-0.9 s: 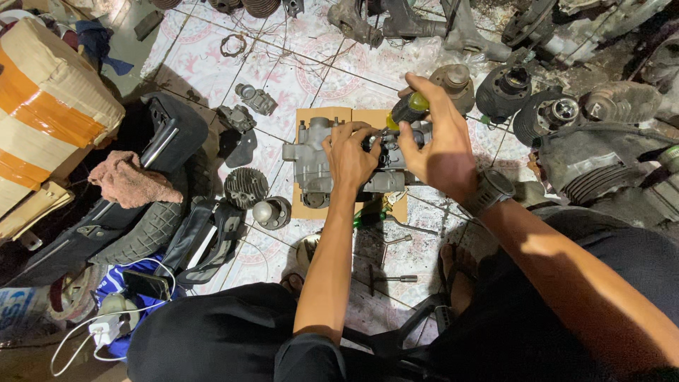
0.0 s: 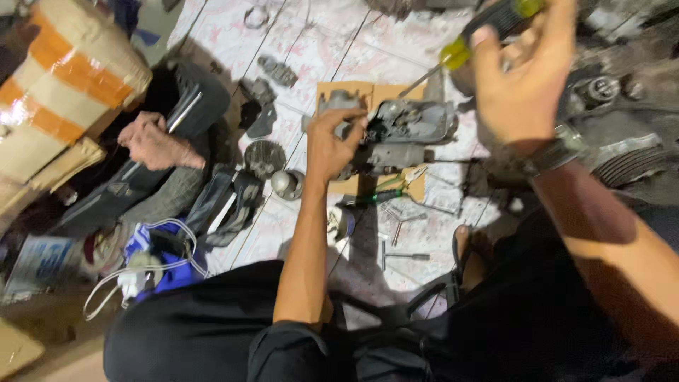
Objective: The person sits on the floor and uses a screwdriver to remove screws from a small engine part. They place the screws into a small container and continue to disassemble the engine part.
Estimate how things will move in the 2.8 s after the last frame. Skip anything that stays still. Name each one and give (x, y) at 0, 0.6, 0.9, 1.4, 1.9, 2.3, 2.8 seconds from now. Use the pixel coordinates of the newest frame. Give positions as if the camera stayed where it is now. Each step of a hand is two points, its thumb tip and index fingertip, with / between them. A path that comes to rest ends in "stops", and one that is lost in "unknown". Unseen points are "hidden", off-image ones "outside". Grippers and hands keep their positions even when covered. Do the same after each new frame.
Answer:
yellow and black screwdriver: (463, 50) (426, 108) (426, 113) (458, 80) (527, 44) (526, 37) (490, 53)
small metal carburetor part with round cap: (395, 109) (395, 109) (395, 109) (395, 109) (402, 105) (401, 98) (349, 107)
small metal screw: (363, 120) (317, 213) (322, 223) hidden hidden hidden hidden
left hand: (366, 122)/(368, 115) (314, 209)/(317, 205) (308, 228)/(316, 227) (306, 164)/(309, 167) (404, 116)/(396, 96) (408, 104)/(404, 89) (345, 107)/(358, 112)
right hand: (486, 30)/outside (445, 83)/(469, 87) (442, 91)/(460, 79) (484, 51)/(515, 36) (556, 14)/outside (551, 11)/outside (516, 28)/outside

